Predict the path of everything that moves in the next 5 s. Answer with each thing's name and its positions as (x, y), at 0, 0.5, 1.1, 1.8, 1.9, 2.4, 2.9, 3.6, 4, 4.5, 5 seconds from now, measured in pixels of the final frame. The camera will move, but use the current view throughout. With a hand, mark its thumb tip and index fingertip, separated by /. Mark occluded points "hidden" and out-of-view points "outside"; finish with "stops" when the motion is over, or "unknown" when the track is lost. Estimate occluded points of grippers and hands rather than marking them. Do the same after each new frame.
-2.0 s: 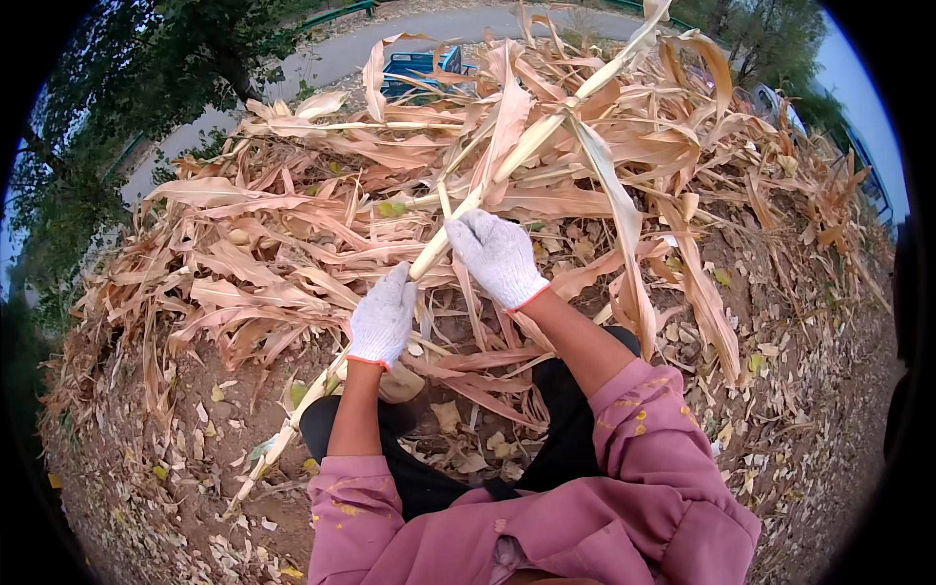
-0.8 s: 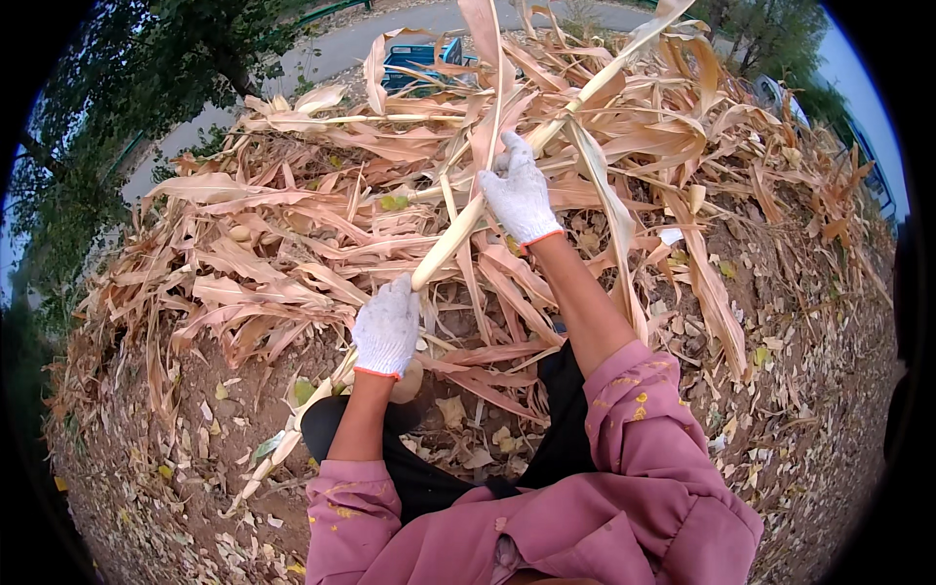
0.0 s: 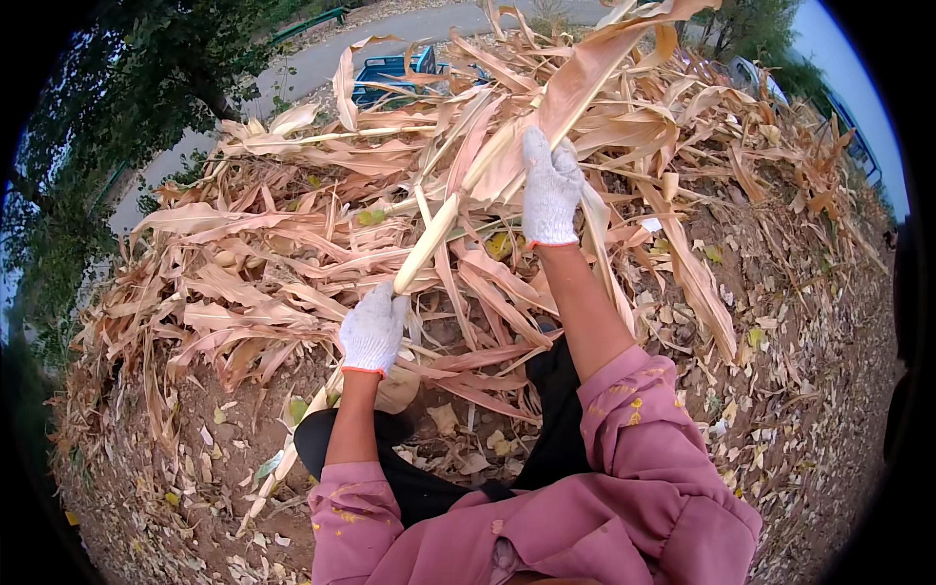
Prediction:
long pale corn stalk: (407, 278) (403, 274) (386, 281) (326, 259) (330, 255) (386, 280) (375, 303) (421, 283) (386, 273) (403, 285) (410, 282)
dry pinkish corn leaf: (585, 73) (626, 104) (560, 92) (598, 138) (518, 178) (448, 244) hidden hidden hidden hidden hidden
bunch of long tan corn leaves: hidden hidden hidden hidden hidden hidden hidden (642, 90) (612, 53) (635, 79) (302, 111)
left hand: (401, 299)/(390, 292) (397, 298)/(388, 286) (382, 300)/(367, 283) (324, 276)/(308, 263) (331, 273)/(315, 260) (384, 298)/(372, 275) (366, 335)/(357, 320) (419, 301)/(411, 266) (382, 290)/(377, 268) (399, 302)/(393, 282) (408, 296)/(400, 282)
right hand: (533, 136)/(521, 149) (533, 167)/(529, 175) (487, 184)/(487, 194) (499, 188)/(490, 195) (440, 238)/(446, 248) (482, 154)/(473, 159) (455, 187)/(449, 189) (386, 360)/(384, 355) (539, 146)/(540, 145) (542, 143)/(544, 142) (427, 218)/(438, 207)

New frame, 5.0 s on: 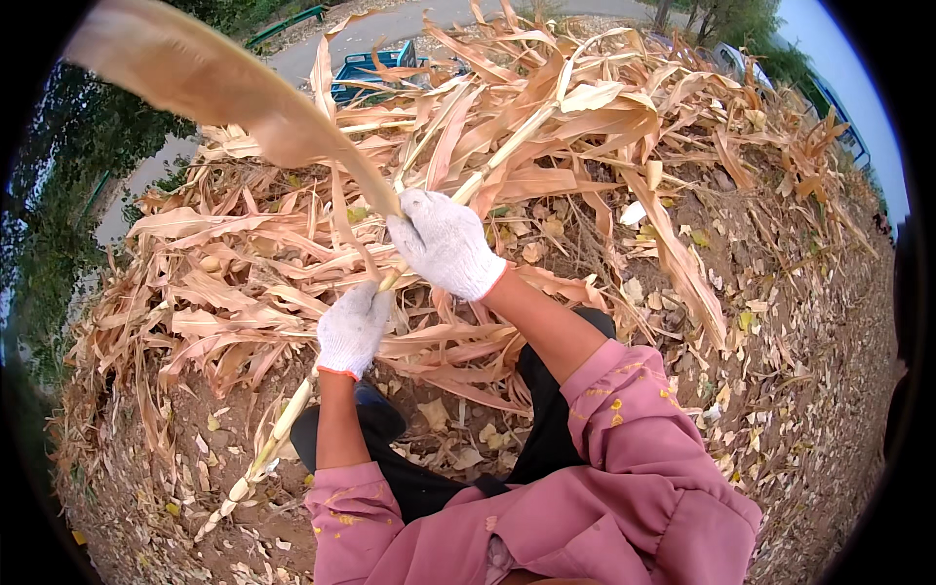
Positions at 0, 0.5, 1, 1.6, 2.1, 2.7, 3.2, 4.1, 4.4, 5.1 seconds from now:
long pale corn stalk: (389, 281) (376, 290) (380, 303) (382, 308) (377, 296) (340, 285) (332, 281) (387, 305) (389, 313) (353, 347)
bunch of long tan corn leaves: (271, 114) (677, 138) (659, 123) (661, 111) (674, 124) (633, 147) (421, 249) (404, 254) stops
left hand: (387, 296)/(379, 282) (371, 312)/(363, 306) (369, 329)/(368, 330) (372, 332)/(372, 335) (363, 323)/(357, 318) (340, 295)/(326, 287) (331, 291)/(317, 279) (372, 335)/(369, 328) (377, 340)/(371, 335) (386, 321)/(381, 322)
right hand: (402, 216)/(412, 204) (586, 126)/(591, 124) (595, 123)/(598, 123) (602, 113)/(599, 115) (606, 112)/(612, 112) (486, 161)/(488, 164) (374, 356)/(408, 347) (586, 110)/(572, 113) (589, 116)/(573, 117) (591, 106)/(586, 106)

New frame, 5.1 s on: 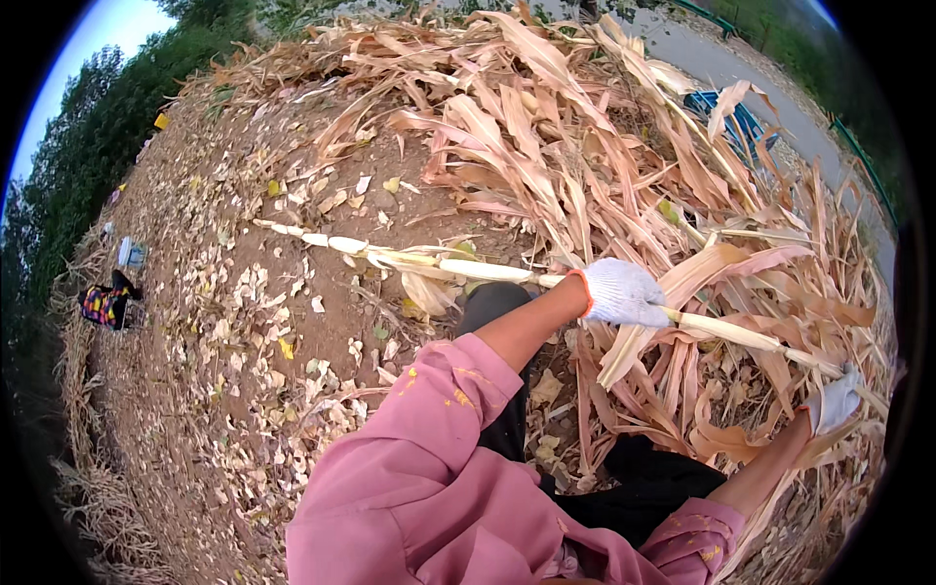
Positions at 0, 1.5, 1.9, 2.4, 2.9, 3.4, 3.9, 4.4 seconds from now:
long pale corn stalk: (600, 292) (508, 261) (523, 257) (502, 306) (519, 350) (495, 395) (480, 389) (491, 379)
pale corn husk: (427, 290) (433, 283) (488, 190) (477, 221) (635, 319) hidden hidden hidden
left hand: (669, 322)/(651, 312) (701, 283)/(693, 202) (583, 286)/(548, 212) (466, 300)/(445, 253) (609, 439)/(597, 401) (613, 503)/(644, 462) (431, 339)/(433, 312) (419, 346)/(418, 320)
right hand: (856, 371)/(853, 366) (754, 325)/(758, 305) (862, 362)/(874, 337) unknown

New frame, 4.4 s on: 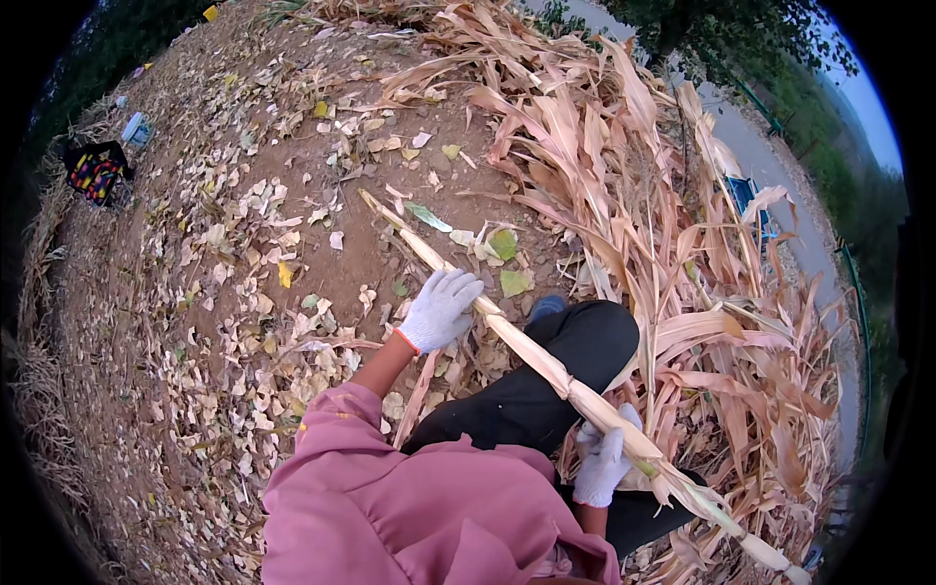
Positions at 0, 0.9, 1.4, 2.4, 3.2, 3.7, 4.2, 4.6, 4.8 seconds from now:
long pale corn stalk: (541, 363) (793, 352) hidden (686, 180) (666, 183) (646, 170) (634, 177) (627, 182) (637, 184)
left hand: (467, 313)/(479, 287) (715, 309)/(712, 279) (859, 207)/(848, 226) (695, 221)/(708, 247) (695, 225)/(678, 210) (680, 208)/(659, 190) (670, 215)/(654, 203) (653, 208)/(652, 209) (659, 209)/(646, 197)
right hand: (614, 428)/(621, 408) (660, 454)/(667, 433) (673, 461)/(687, 451) (696, 394)/(703, 392) (723, 391)/(718, 382) (728, 421)/(731, 406) (710, 428)/(717, 435) (693, 431)/(697, 443) (678, 431)/(684, 440)

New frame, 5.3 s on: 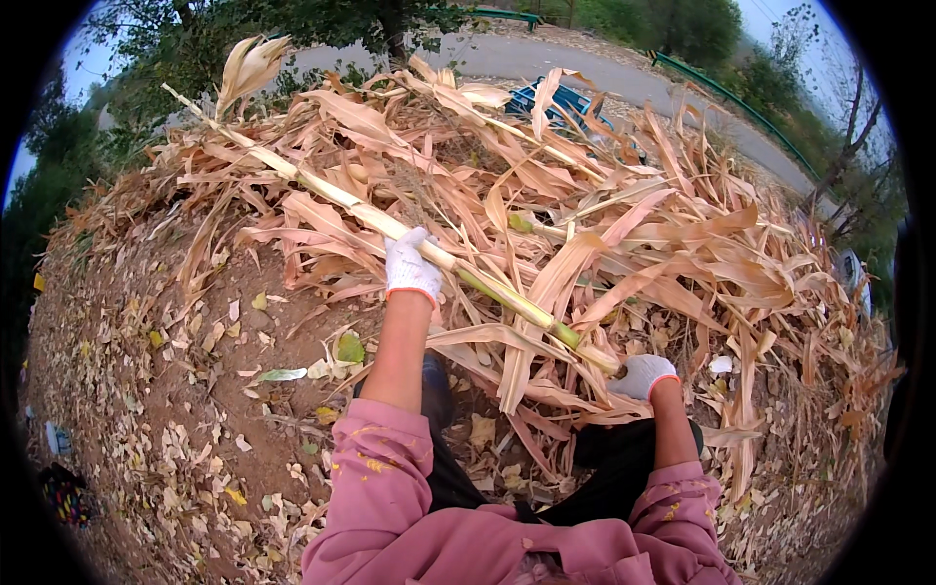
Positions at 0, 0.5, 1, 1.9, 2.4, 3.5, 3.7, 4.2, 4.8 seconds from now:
long pale corn stalk: (377, 219) (377, 215) (377, 206) (380, 206) (380, 203) (392, 195) (394, 191) (410, 187) (296, 130)
left hand: (421, 231)/(411, 230) (428, 229)/(410, 221) (433, 226)/(414, 221) (431, 226)/(415, 221) (433, 226)/(415, 219) (445, 222)/(437, 214) (447, 225)/(439, 216) (453, 228)/(448, 224) (393, 211)/(370, 199)
right hand: (610, 387)/(629, 377) (604, 391)/(625, 378) (604, 393)/(627, 382) (591, 406)/(619, 396) (586, 411)/(619, 402) (588, 429)/(614, 418) (576, 438)/(607, 428) (564, 451)/(582, 441) (376, 174)/(379, 146)

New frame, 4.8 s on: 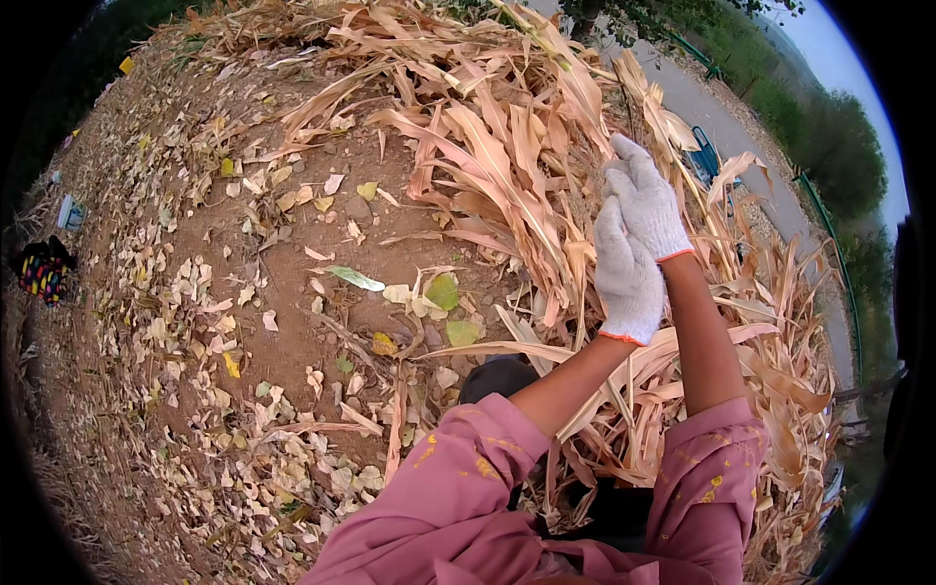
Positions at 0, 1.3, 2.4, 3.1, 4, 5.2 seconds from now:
thin corn stalk with dry leaves: hidden (659, 315) (659, 315) (634, 340) (739, 360) (721, 324)
left hand: (635, 232)/(615, 200) (656, 373)/(647, 366) (697, 473)/(699, 465) (692, 472)/(692, 466) (723, 392)/(725, 370) (728, 342)/(725, 342)
right hand: (624, 175)/(635, 147) (606, 457)/(609, 449) (612, 447)/(615, 424) (614, 408)/(639, 383) (703, 385)/(713, 378) (703, 380)/(693, 373)

